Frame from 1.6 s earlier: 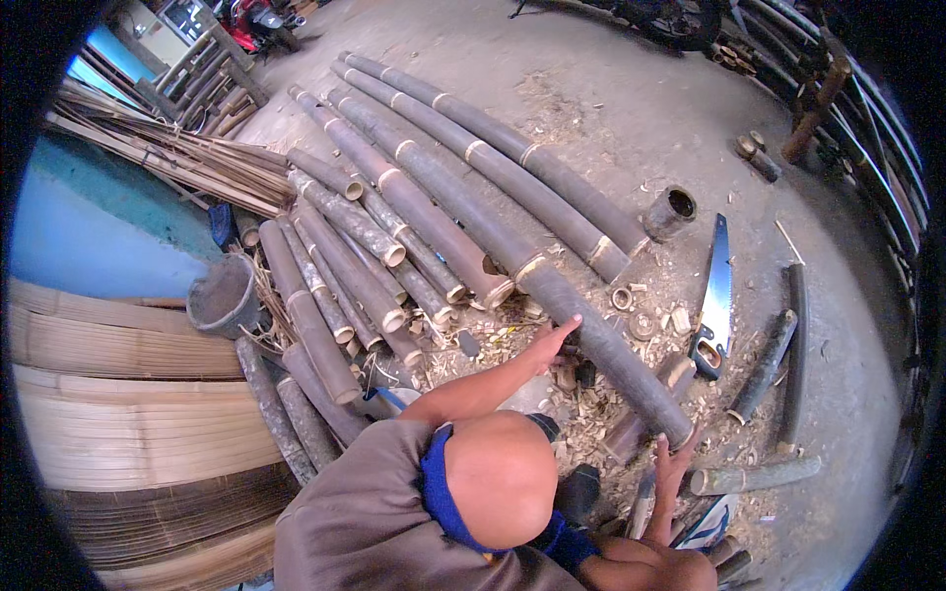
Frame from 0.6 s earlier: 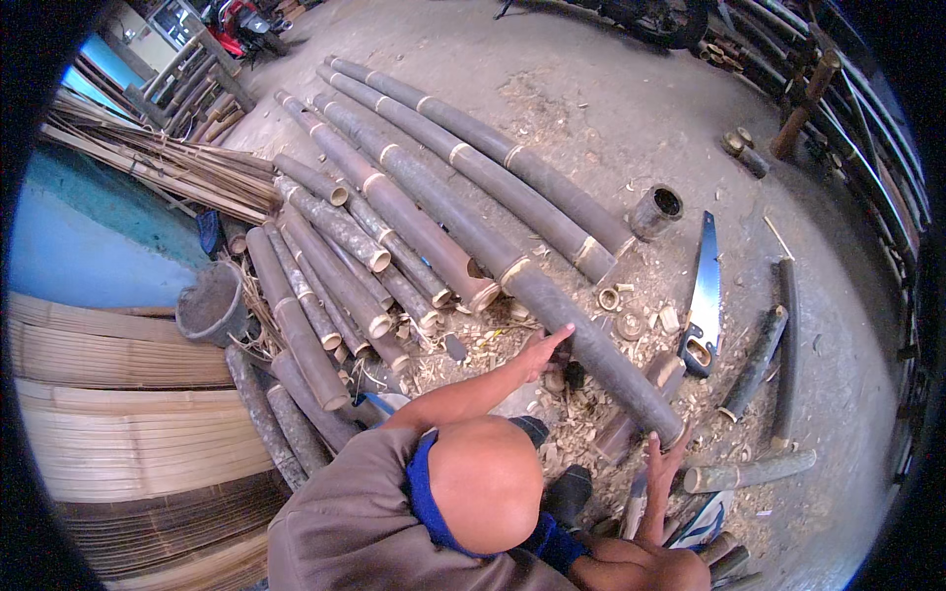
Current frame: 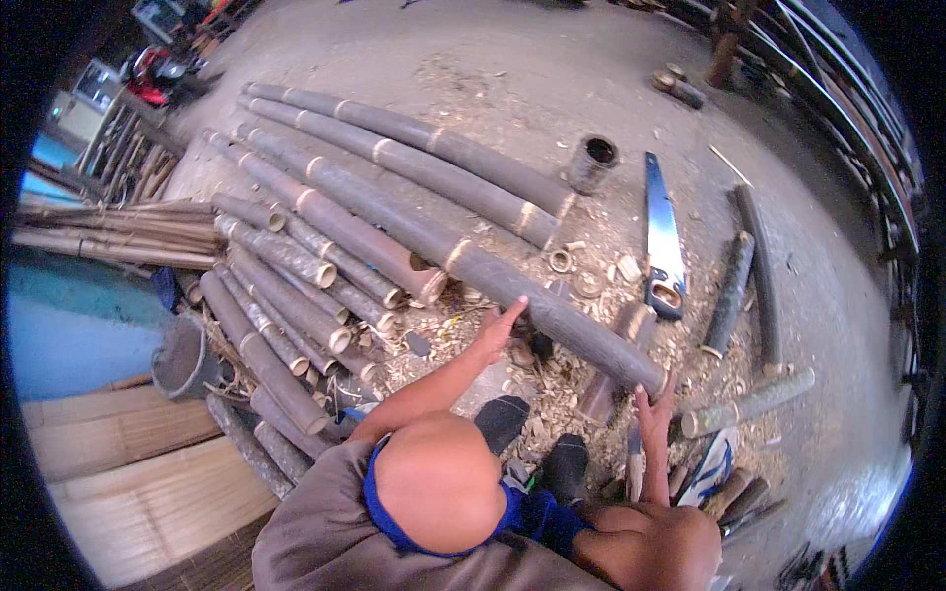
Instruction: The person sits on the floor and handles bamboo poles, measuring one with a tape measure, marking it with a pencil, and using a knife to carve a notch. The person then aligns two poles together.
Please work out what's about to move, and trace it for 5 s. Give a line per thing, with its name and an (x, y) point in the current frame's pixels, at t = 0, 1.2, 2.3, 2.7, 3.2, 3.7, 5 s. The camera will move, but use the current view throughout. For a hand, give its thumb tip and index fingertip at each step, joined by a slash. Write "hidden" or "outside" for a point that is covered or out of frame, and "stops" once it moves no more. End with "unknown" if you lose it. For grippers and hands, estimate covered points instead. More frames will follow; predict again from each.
long dark grey bamboo pole: (440, 245) (400, 220) stops
long grey-brown bamboo pole: (432, 139) (424, 137) (405, 153) (416, 157) (416, 145) (429, 152) (437, 145)
left hand: (524, 299)/(519, 308) (528, 277)/(518, 263) stops
right hand: (640, 390)/(672, 374) (533, 210)/(537, 176) (514, 228)/(532, 198) (526, 234)/(543, 203) (530, 205)/(536, 215) (541, 219)/(559, 205) (536, 223)/(550, 186)

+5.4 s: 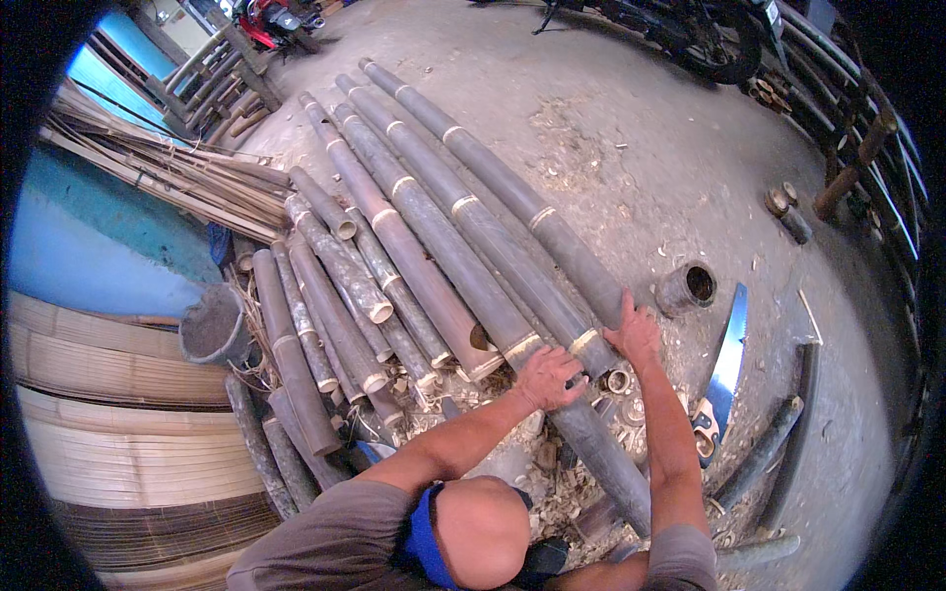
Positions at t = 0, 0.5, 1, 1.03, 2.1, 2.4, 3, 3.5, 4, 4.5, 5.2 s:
long dark grey bamboo pole: (476, 285) (471, 280) (530, 336) (530, 336) (530, 336) (530, 336) (530, 336) (530, 336) (530, 336) (530, 336) (540, 323)
long grey-brown bamboo pole: (532, 208) (527, 210) (544, 299) (544, 305) (504, 338) (500, 345) (486, 346) (479, 342) (488, 350) (486, 339) (497, 337)
left hand: (583, 381)/(576, 370) (581, 376)/(575, 365) (523, 309)/(536, 303) (522, 304)/(540, 301) (512, 330)/(532, 329) (507, 325)/(519, 325) (484, 315)/(505, 317) (482, 321)/(498, 321) (524, 379)/(515, 366) (525, 380)/(519, 367) (523, 349)/(498, 343)
right hand: (606, 333)/(630, 287) (610, 349)/(629, 311) (676, 552)/(673, 527) (670, 562)/(669, 535) (618, 582)/(663, 547) (629, 579)/(666, 546) (615, 574)/(660, 535) (609, 558)/(650, 523) (595, 541)/(631, 511) (640, 519)/(671, 507) (684, 482)/(661, 479)

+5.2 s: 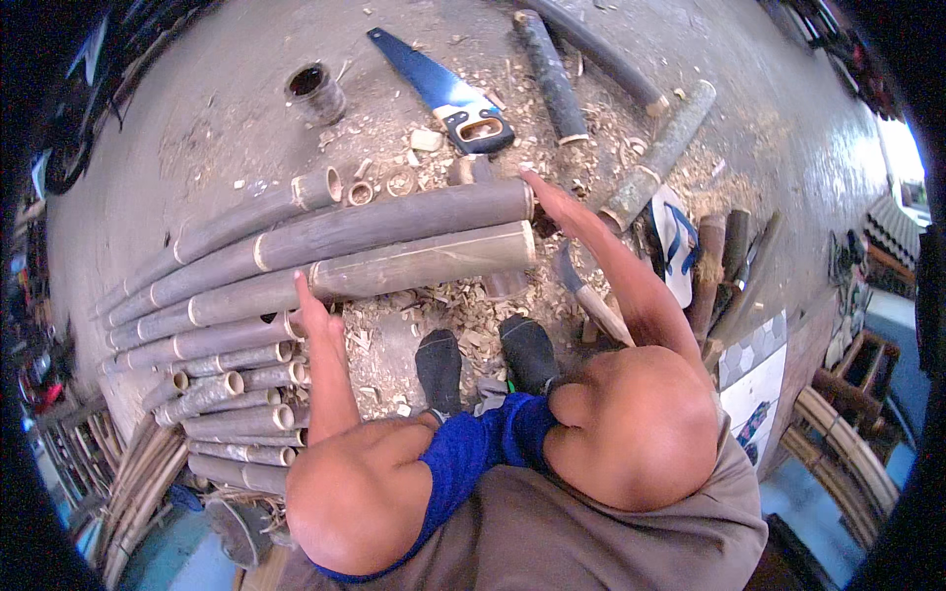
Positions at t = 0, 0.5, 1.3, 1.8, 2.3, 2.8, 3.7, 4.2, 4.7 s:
long dark grey bamboo pole: (303, 241) (300, 190) stops
long grey-brown bamboo pole: (296, 287) (319, 257) (307, 255) (328, 251) (332, 250) (323, 254) (323, 254) (295, 266) (327, 248)
green and black tape measure: (507, 387) (507, 387) (507, 387) (507, 387) (507, 387) (507, 387) (507, 387) (550, 363) (597, 334)
left hand: (297, 271)/(300, 288) (400, 278)/(384, 223) (411, 262)/(412, 217) (412, 263)/(410, 201) (420, 264)/(417, 202) (431, 291)/(435, 243) (495, 366)/(498, 347) (368, 275)/(360, 258) (409, 257)/(394, 231)
right hand: (521, 167)/(517, 188) (527, 200)/(515, 203) (645, 327)/(659, 319) (657, 329)/(676, 322) (652, 292)/(657, 287) (603, 331)/(620, 305) (575, 407)/(580, 395) (595, 354)/(583, 348) (621, 336)/(597, 334)

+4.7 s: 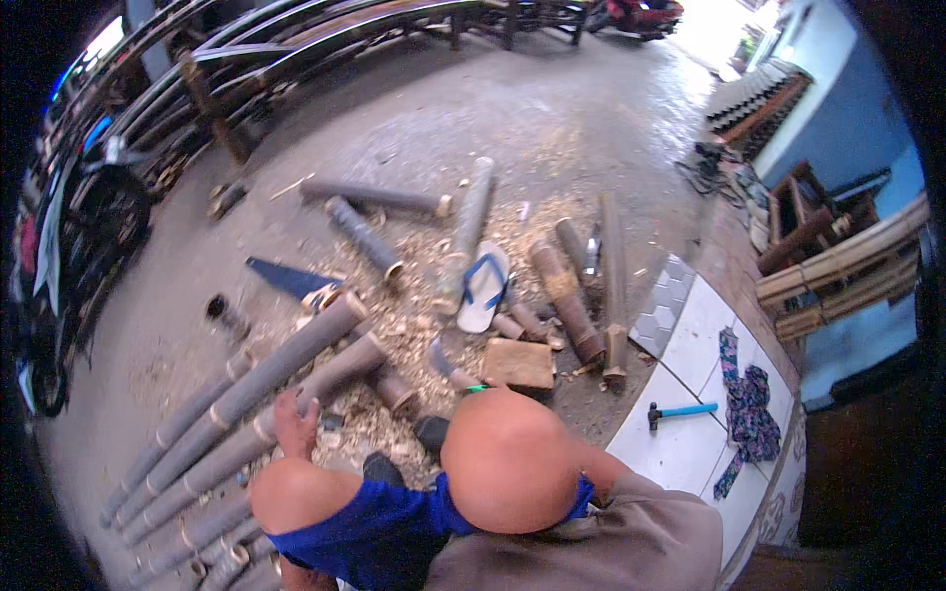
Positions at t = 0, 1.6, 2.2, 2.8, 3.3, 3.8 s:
long grey-brown bamboo pole: (269, 426) (240, 394) (248, 387) (249, 382) (260, 367) (277, 344)
green and black tape measure: (476, 390) (309, 342) (310, 373) (389, 364) (359, 380) (350, 391)
left hand: (316, 404)/(301, 391) (268, 325)/(276, 308) (259, 330)/(266, 334) (253, 326)/(270, 339) (259, 334)/(265, 345) (254, 341)/(251, 345)
right hand: (495, 378)/(478, 390) (319, 355)/(298, 287) (300, 366)/(270, 313) (390, 364)/(364, 353) (370, 378)/(338, 359) (363, 382)/(332, 356)

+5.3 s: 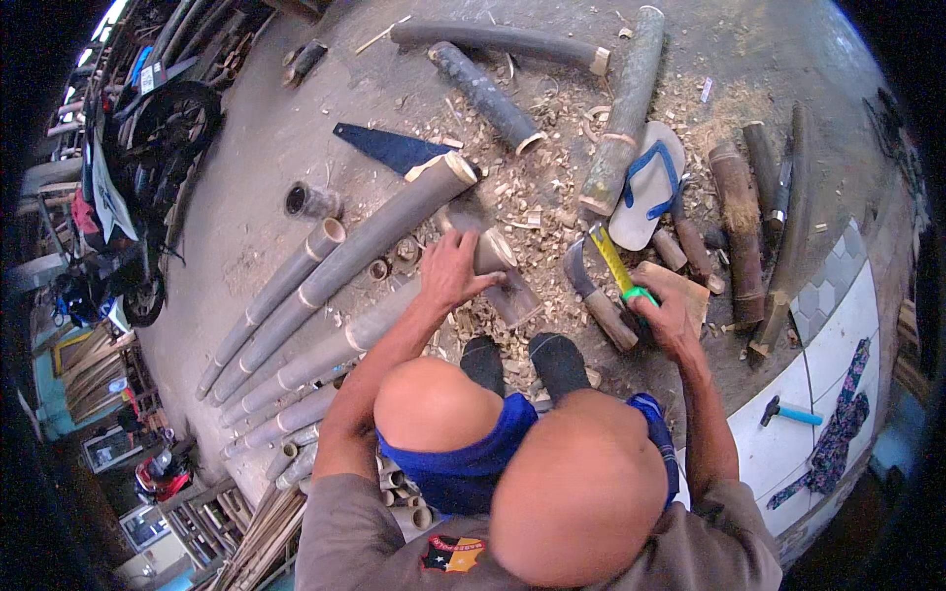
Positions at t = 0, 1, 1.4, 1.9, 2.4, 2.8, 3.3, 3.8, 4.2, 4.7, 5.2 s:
long dark grey bamboo pole: (325, 281) (286, 332) (294, 370) (293, 372) (298, 365) (294, 350) (315, 324) (315, 320) (311, 324) (306, 326) (312, 384)
long grey-brown bamboo pole: (359, 334) (328, 360) stops
green and black tape measure: (639, 298) (460, 297) (470, 345) (471, 344) (477, 319) (609, 259) (659, 303) (663, 313) stops
left hand: (497, 275)/(470, 229) (329, 330)/(274, 290) (335, 356)/(275, 339) (326, 358)/(270, 342) (334, 352)/(280, 329) (385, 314)/(350, 259) (446, 258)/(428, 214) (428, 274)/(389, 244) (421, 282)/(381, 256) (394, 361)/(372, 351) (331, 365)/(347, 341)
right hand: (631, 301)/(630, 283) (450, 319)/(429, 289) (458, 364)/(436, 328) (458, 363)/(434, 319) (464, 342)/(438, 298) (598, 263)/(610, 224) (655, 307)/(677, 270) (601, 235)/(598, 191) (472, 246)/(441, 205) (442, 243)/(436, 202) (512, 351)/(478, 292)

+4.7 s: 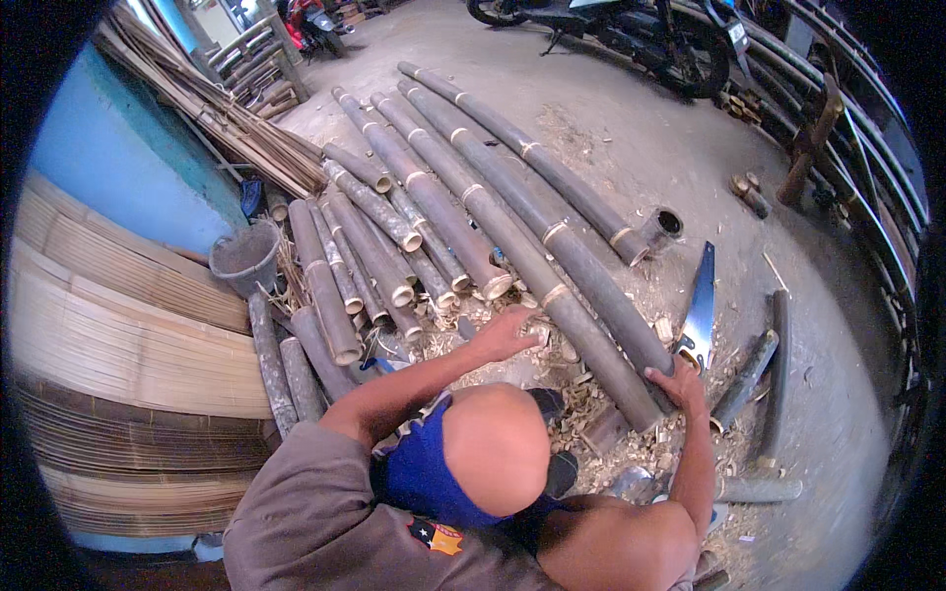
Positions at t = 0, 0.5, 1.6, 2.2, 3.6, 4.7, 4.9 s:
long dark grey bamboo pole: (550, 232) (496, 241) (476, 264) (488, 268) (565, 302) (580, 316) (585, 318)
long grey-brown bamboo pole: (517, 248) (517, 248) (506, 244) (525, 190) (540, 192) stops
curved knife with wooden handle: (628, 482) hidden hidden hidden (615, 503) (652, 452) (652, 452)
left hand: (540, 337)/(539, 309) (514, 259)/(530, 271) (507, 279)/(488, 295) (521, 275)/(490, 279) (584, 343)/(619, 328) (633, 452)/(661, 416) (636, 453)/(660, 417)
right hand: (647, 374)/(669, 359) (578, 452)/(611, 410) (623, 430)/(654, 405) (640, 292)/(658, 283) (605, 492)/(616, 491) (627, 458)/(641, 451) (627, 457)/(642, 451)

